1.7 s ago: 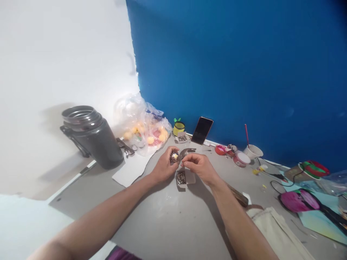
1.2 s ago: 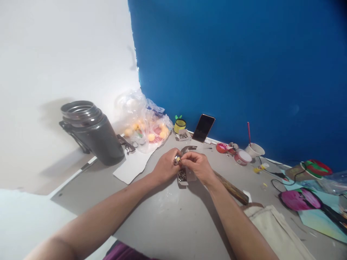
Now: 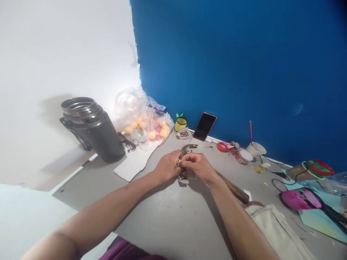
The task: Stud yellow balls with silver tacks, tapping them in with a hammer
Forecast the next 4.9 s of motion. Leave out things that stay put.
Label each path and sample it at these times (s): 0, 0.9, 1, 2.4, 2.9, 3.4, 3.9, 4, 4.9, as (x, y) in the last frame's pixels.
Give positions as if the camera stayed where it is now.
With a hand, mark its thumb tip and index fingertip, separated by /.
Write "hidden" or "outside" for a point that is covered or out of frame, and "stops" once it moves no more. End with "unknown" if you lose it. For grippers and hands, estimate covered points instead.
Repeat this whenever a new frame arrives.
ball studded with silver tacks: (178, 162) (178, 162) (178, 162) (172, 151) (171, 149) (171, 152) (174, 148) (175, 148) (178, 147)
claw hammer with wooden handle: (219, 176) (219, 176) (219, 176) (219, 161) (213, 150) (210, 152) (223, 171) (223, 171) (217, 169)
left hand: (182, 165)/(179, 164) (179, 165)/(178, 164) (179, 165)/(178, 163) (180, 154)/(178, 151) (178, 155)/(178, 149) (176, 156)/(178, 150) (176, 148)/(179, 144) (175, 148)/(179, 144) (181, 152)/(180, 144)
right hand: (181, 164)/(182, 165) (182, 162)/(182, 165) (182, 162)/(182, 165) (201, 151)/(202, 146) (199, 146)/(198, 141) (196, 147)/(193, 144) (201, 155)/(199, 151) (199, 157)/(197, 153) (184, 175)/(181, 176)

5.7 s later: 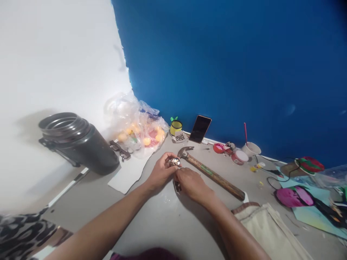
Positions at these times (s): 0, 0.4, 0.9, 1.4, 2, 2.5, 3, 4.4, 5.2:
ball studded with silver tacks: (175, 162) (172, 162) (171, 162) (172, 167) (172, 170) (173, 171) (173, 172) (172, 170) (165, 161)
claw hammer with wooden handle: (210, 174) (210, 174) (210, 174) (210, 174) (210, 174) (210, 174) (210, 174) (210, 174) (209, 164)
left hand: (179, 169)/(175, 160) (179, 167)/(175, 159) (179, 168)/(172, 158) (180, 172)/(177, 163) (179, 173)/(178, 170) (179, 173)/(177, 172) (179, 174)/(177, 171) (180, 176)/(178, 169) (170, 166)/(171, 156)
right hand: (181, 181)/(177, 183) (182, 167)/(179, 171) (182, 166)/(178, 168) (179, 170)/(180, 168) (176, 172)/(178, 170) (174, 173)/(177, 172) (176, 173)/(178, 171) (187, 163)/(187, 166) (197, 154)/(198, 146)

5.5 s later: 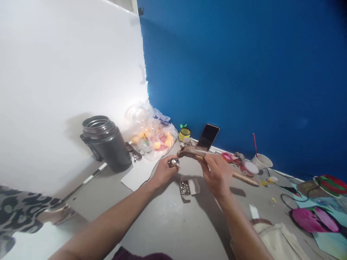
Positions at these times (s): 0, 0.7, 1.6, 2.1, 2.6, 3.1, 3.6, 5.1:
ball studded with silver tacks: (174, 163) (177, 160) (176, 161) (176, 161) (174, 161) (178, 170) (179, 174) (179, 175)
claw hammer with wooden handle: (217, 165) (227, 185) (219, 185) stops
left hand: (178, 169)/(179, 161) (182, 168)/(181, 156) (180, 169)/(182, 157) (180, 170)/(182, 158) (179, 169)/(180, 160) (185, 174)/(182, 170) (184, 175)/(181, 175) (182, 175)/(180, 177)
right hand: (202, 159)/(201, 155) (203, 167)/(202, 163) (189, 188)/(186, 189) (186, 189)/(183, 191) (185, 186)/(182, 188) (184, 174)/(186, 173) (182, 175)/(184, 176) (180, 178)/(183, 177)

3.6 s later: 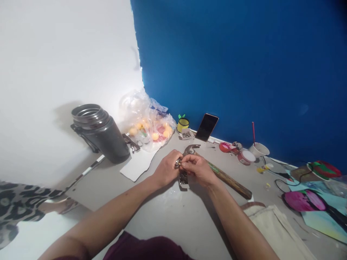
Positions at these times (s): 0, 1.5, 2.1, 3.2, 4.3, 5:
ball studded with silver tacks: (178, 164) (178, 165) (175, 157) (175, 156) (178, 151) (174, 152)
claw hammer with wooden handle: (218, 173) (218, 173) (224, 178) (219, 158) (223, 158) (221, 173)
left hand: (182, 165)/(180, 165) (181, 165)/(178, 166) (181, 164)/(180, 158) (180, 161)/(179, 153) (177, 149)/(180, 151) (175, 158)/(177, 145)
right hand: (180, 165)/(183, 166) (179, 167)/(182, 167) (196, 153)/(197, 155) (200, 149)/(200, 149) (205, 148)/(206, 145) (198, 159)/(202, 158)

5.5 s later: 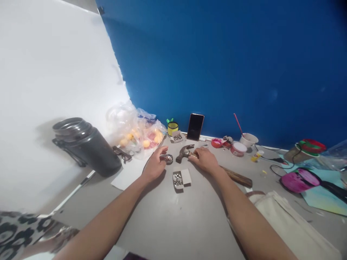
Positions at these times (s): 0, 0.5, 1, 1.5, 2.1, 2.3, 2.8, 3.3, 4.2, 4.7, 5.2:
ball studded with silver tacks: (169, 159) (160, 152) (175, 147) (190, 140) hidden hidden hidden (167, 139) stops
left hand: (164, 162)/(168, 148) (164, 154)/(163, 147) (160, 158)/(165, 149) (174, 149)/(180, 144) (203, 142)/(203, 142) (203, 142)/(204, 141) (169, 144)/(174, 137) (145, 150)/(150, 152) (145, 139)/(143, 137) (149, 138)/(146, 133) (175, 151)/(179, 145)

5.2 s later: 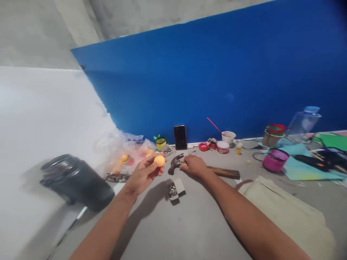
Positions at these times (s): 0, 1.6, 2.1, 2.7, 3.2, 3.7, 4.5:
claw hammer with wooden handle: (208, 170) (208, 170) (208, 170) (208, 170) (228, 174) (223, 173) (223, 173)
yellow ball: hidden hidden hidden (134, 160) (158, 162) (159, 182) (162, 183)
right hand: (181, 166)/(186, 164) (182, 168)/(186, 165) (182, 168)/(186, 165) (182, 168)/(186, 165) (198, 168)/(200, 162) (179, 178)/(183, 176) (184, 178)/(183, 176)

